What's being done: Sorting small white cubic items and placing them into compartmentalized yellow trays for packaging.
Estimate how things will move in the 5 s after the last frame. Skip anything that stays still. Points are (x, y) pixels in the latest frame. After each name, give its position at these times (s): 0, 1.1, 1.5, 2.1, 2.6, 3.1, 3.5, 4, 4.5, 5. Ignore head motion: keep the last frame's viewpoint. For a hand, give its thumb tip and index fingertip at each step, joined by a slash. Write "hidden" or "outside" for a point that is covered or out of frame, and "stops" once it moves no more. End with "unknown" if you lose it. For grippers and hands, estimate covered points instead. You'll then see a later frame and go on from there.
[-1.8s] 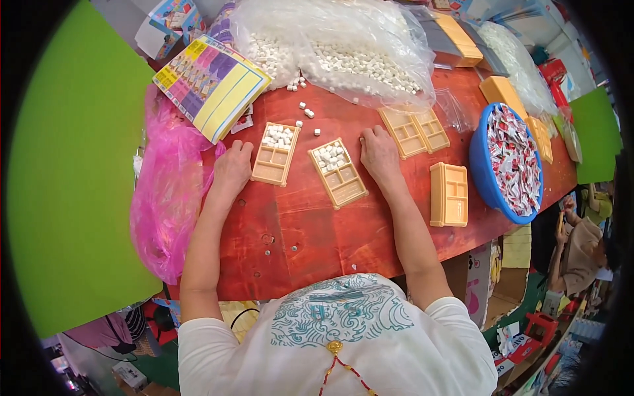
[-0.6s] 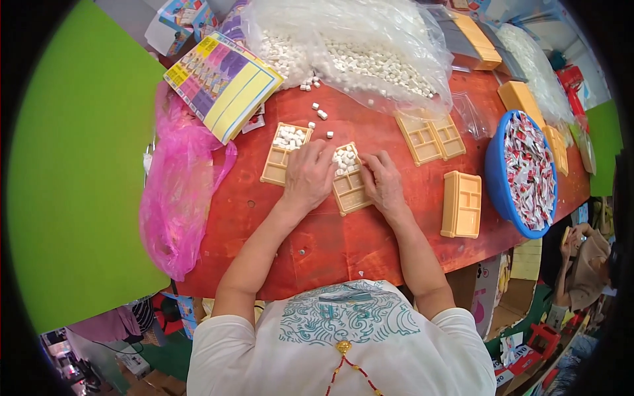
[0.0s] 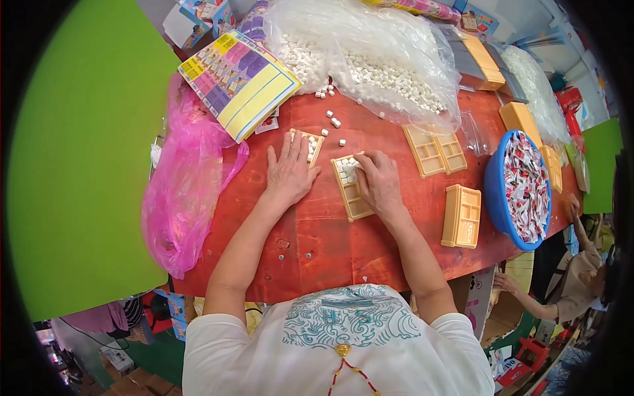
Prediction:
yellow compartment tray: (300, 158) (287, 183) (288, 184) (288, 184) (281, 187) (274, 192) stops
yellow compartment tray: (356, 186) (359, 186) (359, 186) (355, 185) (354, 186) (353, 187) (348, 195) (341, 197) (338, 194) (333, 197)
left hand: (317, 169)/(303, 137) (285, 190)/(270, 164) (288, 193)/(274, 164) (297, 193)/(286, 160) unknown
right hand: (358, 169)/(356, 156) (298, 155)/(298, 150) (303, 159)/(302, 154) (364, 173)/(361, 163) (356, 187)/(353, 170) (363, 181)/(361, 168) (359, 184)/(359, 170) (342, 193)/(350, 163) (321, 212)/(330, 175) (353, 135)/(355, 122)

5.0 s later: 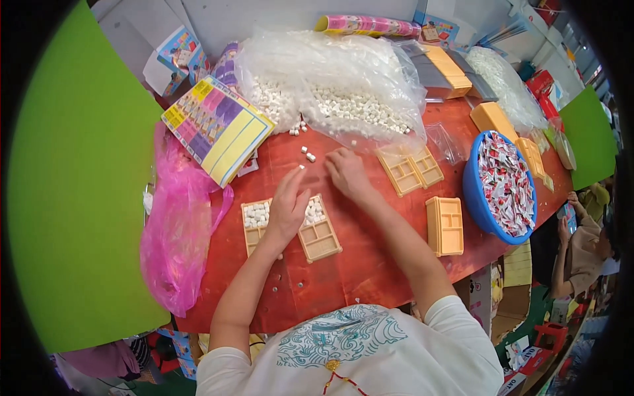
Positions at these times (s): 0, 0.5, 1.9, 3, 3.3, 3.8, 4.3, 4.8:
yellow compartment tray: (316, 229) (316, 229) (308, 238) stops
yellow compartment tray: (400, 171) (400, 171) (357, 200) (338, 219) stops
handful of small white cubes: hidden hidden (328, 144) (328, 155) (329, 171) (325, 172) (330, 177) (341, 201)
left hand: (305, 191)/(302, 169) (328, 148)/(316, 124) (322, 226)/(326, 209) (329, 158)/(328, 155) (330, 195)/(331, 191) (321, 180)/(317, 166) (320, 178)/(322, 170) (311, 191)/(313, 179)
right hand: (328, 166)/(328, 153) (353, 116)/(353, 105) (348, 204)/(354, 198) (333, 154)/(333, 150) (336, 192)/(334, 187) (331, 175)/(330, 162) (328, 178)/(328, 173) (343, 185)/(338, 174)

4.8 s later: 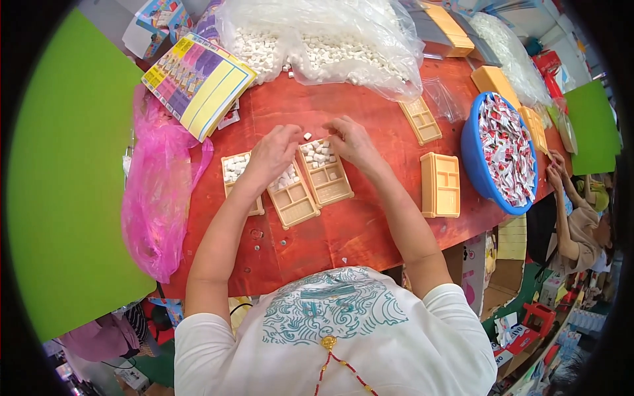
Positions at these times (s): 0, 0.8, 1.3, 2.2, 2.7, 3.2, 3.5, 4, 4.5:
left hand: (295, 142)/(298, 130) (312, 162)/(313, 156) (293, 116)/(293, 109) (295, 90)/(294, 87) (325, 145)/(325, 138) (317, 142)/(321, 129) (319, 156)/(321, 133) (309, 150)/(305, 123) (270, 136)/(280, 122)
right hand: (331, 137)/(326, 125) (337, 151)/(332, 143) (329, 166)/(326, 156) (336, 149)/(336, 141) (341, 146)/(338, 138) (341, 151)/(336, 140) (341, 155)/(339, 138) (340, 165)/(338, 145) (302, 192)/(297, 178)

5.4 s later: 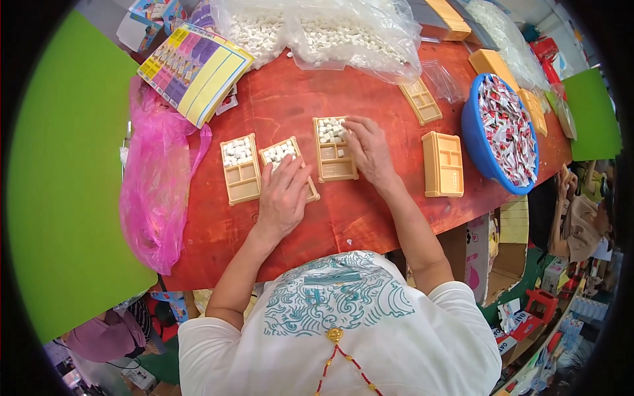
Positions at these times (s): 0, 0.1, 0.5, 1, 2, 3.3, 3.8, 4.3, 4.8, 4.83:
yellow compartment tray: (288, 173) (289, 174) (289, 174) (288, 174) (286, 174) (279, 169) (263, 154) (250, 155) stops
yellow compartment tray: (335, 149) (335, 149) (335, 149) (335, 149) (331, 151) (337, 149) (337, 149) (337, 151) (289, 151) (289, 152)
yellow compartment tray: (449, 164) (449, 164) (449, 164) (449, 164) (449, 164) (454, 162) (408, 156) (388, 158) (363, 141) (357, 140)
handful of small white cubes: (332, 131) (332, 131) (332, 131) (332, 131) (332, 131) (332, 131) (332, 131) (335, 132) (288, 130) (288, 130)
right hand: (343, 140)/(342, 126) (344, 148)/(345, 141) (344, 148)/(347, 146) (342, 127)/(342, 126) (317, 160)/(324, 123) (449, 161)/(453, 166) (405, 174)/(410, 175) (376, 156)/(381, 156) (357, 152)/(358, 144) (352, 151)/(353, 141)

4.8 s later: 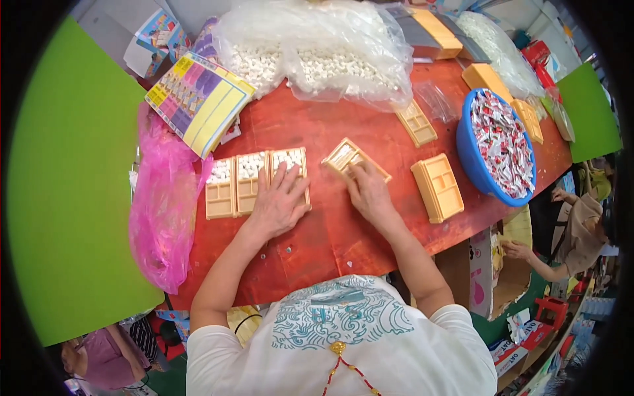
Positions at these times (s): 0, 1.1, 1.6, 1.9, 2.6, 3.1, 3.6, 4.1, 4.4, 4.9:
yellow compartment tray: (355, 166) (338, 169) (338, 169) (338, 169) (338, 169) (338, 169) (337, 168) (349, 149) (348, 150) (344, 156)
handful of small white cubes: hidden (325, 69) (342, 74) (341, 86) (350, 172) (345, 177) (312, 169) (290, 186) (291, 196) (293, 194)
left hand: (305, 207)/(306, 178) (320, 74)/(320, 66) (330, 64)/(329, 64) (332, 72)/(334, 71) (337, 160)/(342, 154) (327, 163)/(331, 158) (296, 159)/(302, 152) (271, 178)/(280, 168) (274, 188)/(283, 179) (275, 187)/(284, 177)
right hand: (350, 178)/(351, 168) (327, 78)/(328, 67) (334, 67)/(337, 60) (348, 70)/(343, 70) (359, 156)/(353, 152) (366, 158)/(358, 153) (331, 188)/(350, 156) (360, 159)/(338, 135) (343, 162)/(324, 150) (329, 186)/(316, 170)

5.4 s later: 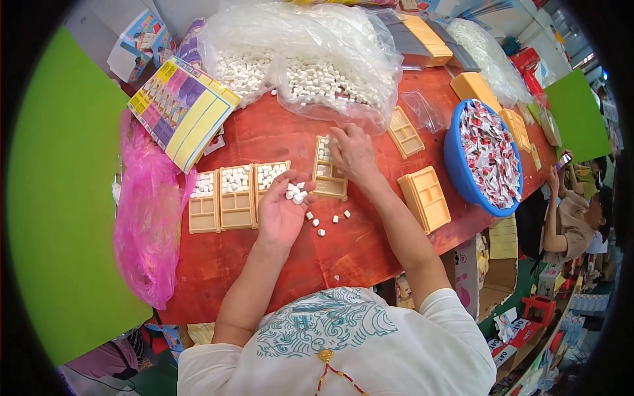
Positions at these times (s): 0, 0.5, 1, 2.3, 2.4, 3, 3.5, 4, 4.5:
handful of small white cubes: (296, 193) (307, 143) hidden hidden hidden hidden hidden hidden hidden
left hand: (282, 182)/(291, 172) (297, 125)/(305, 119) (305, 132)/(309, 123) (328, 191)/(327, 187) (331, 164)/(331, 159) (314, 173)/(317, 166) (331, 158)/(333, 145) (321, 202)/(321, 192) (315, 222)/(317, 221)
right hand: (334, 145)/(335, 132) (335, 127)/(339, 126) (345, 151)/(347, 148) (346, 184)/(347, 180) (346, 164)/(347, 159) (350, 163)/(351, 157) (341, 156)/(344, 152) (353, 168)/(354, 164) (340, 157)/(341, 153)

